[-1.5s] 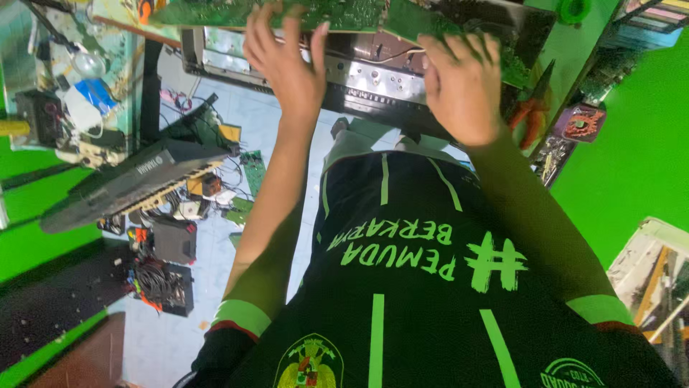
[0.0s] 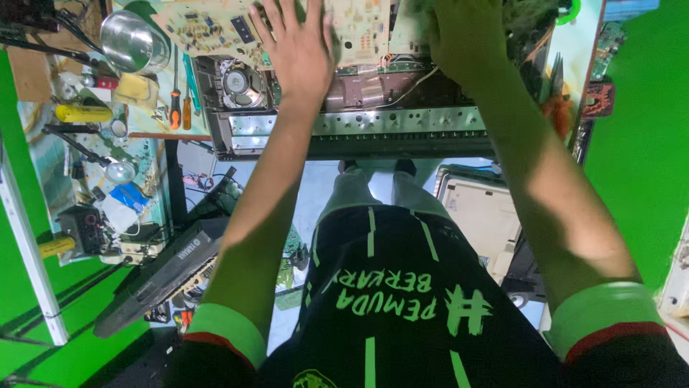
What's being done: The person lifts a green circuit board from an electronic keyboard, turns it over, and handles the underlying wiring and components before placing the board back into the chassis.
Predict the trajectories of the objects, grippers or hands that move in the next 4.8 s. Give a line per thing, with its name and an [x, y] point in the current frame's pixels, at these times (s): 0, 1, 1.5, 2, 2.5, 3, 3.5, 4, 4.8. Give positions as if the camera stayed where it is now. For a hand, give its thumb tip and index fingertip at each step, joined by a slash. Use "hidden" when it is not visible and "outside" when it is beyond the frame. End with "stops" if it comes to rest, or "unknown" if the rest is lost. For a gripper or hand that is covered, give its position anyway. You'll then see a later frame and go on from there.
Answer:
shorter green and beige circuit board: [468, 24] [463, 4] stops
left hand: [329, 16]/outside [349, 136]/[340, 99] [349, 132]/[343, 96] [353, 128]/[347, 95] [348, 147]/[348, 152] [340, 143]/[339, 133] [328, 159]/[329, 160] [363, 159]/[358, 152] [395, 154]/[397, 149]
right hand: [430, 28]/[431, 2] [408, 126]/[414, 90] [412, 122]/[417, 85] [412, 117]/[415, 80] [424, 120]/[430, 117] [430, 120]/[429, 106] [474, 124]/[476, 117] [493, 162]/[502, 144] [513, 172]/[515, 165]

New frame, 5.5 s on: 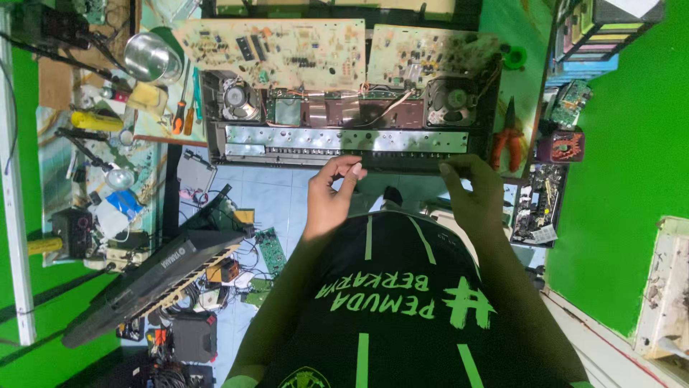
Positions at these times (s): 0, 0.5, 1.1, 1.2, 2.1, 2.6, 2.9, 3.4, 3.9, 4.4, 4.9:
thin cream wire bundle: [390, 108] [390, 108] [390, 108] [390, 108] [390, 108] [391, 130] [389, 138] [396, 139] [412, 126] stops
left hand: [356, 169]/[357, 162] [340, 169]/[342, 170] [347, 169]/[346, 167] [348, 168]/[348, 168] [353, 170]/[355, 162] [353, 164]/[355, 155] [366, 159]/[369, 142] [376, 158]/[379, 143] [376, 157]/[378, 145] [377, 162]/[370, 143] [374, 168]/[365, 144]
right hand: [443, 168]/[446, 163] [437, 164]/[438, 160] [439, 172]/[440, 168] [440, 172]/[442, 169] [413, 144]/[414, 131] [416, 139]/[406, 121] [413, 138]/[409, 128] [405, 145]/[405, 138] [404, 160]/[402, 144] [401, 160]/[397, 141] [401, 159]/[397, 139]

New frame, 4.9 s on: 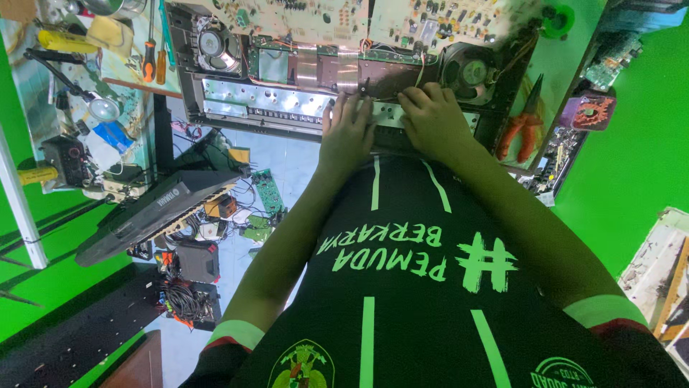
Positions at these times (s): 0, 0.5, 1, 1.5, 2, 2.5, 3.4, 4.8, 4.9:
long green and beige circuit board: [269, 14] [269, 14] [269, 14] [241, 17] [261, 79] [269, 90] [269, 85] stops
shorter green and beige circuit board: [452, 20] [452, 20] [444, 17] [427, 53] [430, 108] [424, 121] [424, 113] [437, 91] [437, 94]
left hand: [374, 126]/[366, 96] [379, 107]/[369, 92] [368, 56]/[381, 59] [327, 41]/[345, 40] [362, 105]/[362, 101] [360, 121]/[369, 117] [358, 123]/[358, 118] [360, 76]/[373, 69] [359, 82]/[373, 72]
right hand: [405, 120]/[403, 94] [429, 84]/[430, 65] [488, 13]/outside [472, 59]/[470, 53] [440, 138]/[449, 126] [449, 141]/[450, 140] [456, 140]/[450, 151] [500, 105]/[489, 104] [500, 108]/[487, 106]

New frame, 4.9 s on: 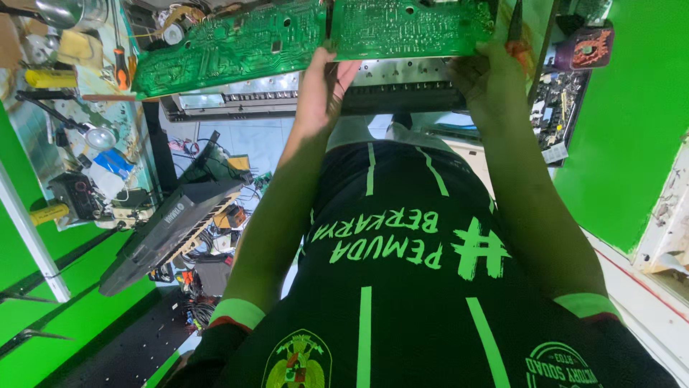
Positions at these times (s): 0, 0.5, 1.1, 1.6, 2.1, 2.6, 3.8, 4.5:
long green and beige circuit board: [235, 52] [232, 59] [235, 62] [235, 64] [234, 66] [232, 67] [237, 65] [231, 67]
shorter green and beige circuit board: [409, 30] [403, 48] [402, 63] [400, 69] [397, 76] [397, 77] [402, 71] [393, 76]
left hand: [331, 46]/[345, 35] [325, 72]/[340, 65] [345, 82]/[342, 78] [343, 83]/[339, 76] [341, 87]/[332, 72] [342, 87]/[330, 74] [344, 84]/[338, 75] [333, 86]/[335, 82]
right hand: [485, 45]/[471, 47] [470, 69]/[458, 66] [459, 89]/[451, 86] [455, 96]/[449, 90] [452, 102]/[445, 96] [446, 106]/[439, 120] [451, 100]/[437, 112] [445, 105]/[433, 117]

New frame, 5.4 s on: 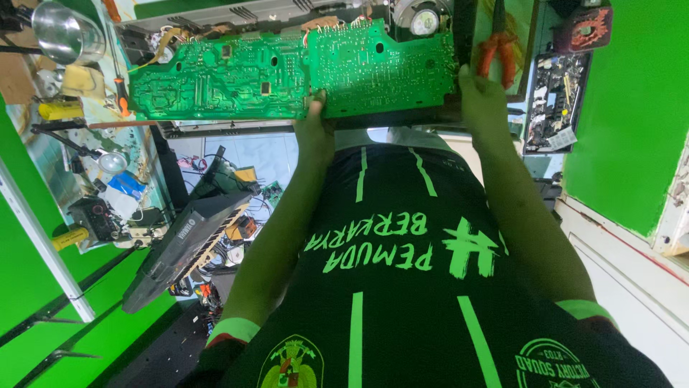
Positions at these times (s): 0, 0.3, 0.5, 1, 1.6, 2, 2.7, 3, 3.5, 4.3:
left hand: [321, 96]/[321, 88] [320, 95]/[318, 88] [322, 96]/[321, 91] [326, 98]/[320, 92] [330, 97]/[325, 86] [344, 94]/[333, 82] [347, 98]/[329, 86] [345, 99]/[329, 86] [341, 99]/[328, 87] [342, 92]/[337, 85]
right hand: [465, 68]/[457, 76] [466, 59]/[451, 54] [467, 59]/[453, 57] [469, 58]/[468, 56] [469, 49]/[471, 47] [466, 52]/[471, 51] [467, 54]/[471, 52] [457, 90]/[472, 75] [439, 103]/[456, 87] [430, 101]/[460, 81]

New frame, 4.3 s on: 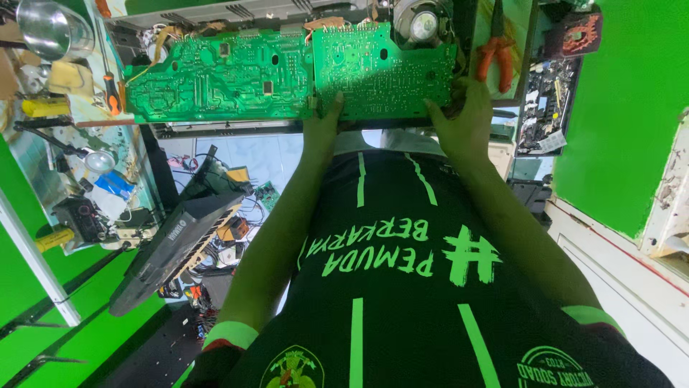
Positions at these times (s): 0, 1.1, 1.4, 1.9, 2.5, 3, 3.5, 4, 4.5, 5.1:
long green and beige circuit board: [221, 80] [229, 78] [229, 72] [257, 73] [276, 78] [280, 80] [282, 83] [294, 85] [285, 80] [282, 83]
shorter green and beige circuit board: [383, 77] [391, 70] [395, 61] [401, 76] stops
left hand: [340, 93]/[333, 85] [323, 117]/[333, 130] [295, 109]/[292, 98] [175, 96]/[133, 78] [194, 114]/[181, 103] [200, 125]/[179, 99] [204, 126]/[183, 97] [238, 115]/[197, 71] [228, 109]/[194, 74] [225, 98]/[207, 73]
right hand: [428, 104]/[457, 83] [442, 86]/[458, 81] [380, 94]/[382, 83] [298, 125]/[291, 79] [313, 122]/[306, 104] [313, 126]/[309, 107] [321, 120]/[310, 107] [325, 122]/[310, 106] [297, 132]/[297, 92] [280, 139]/[261, 61]

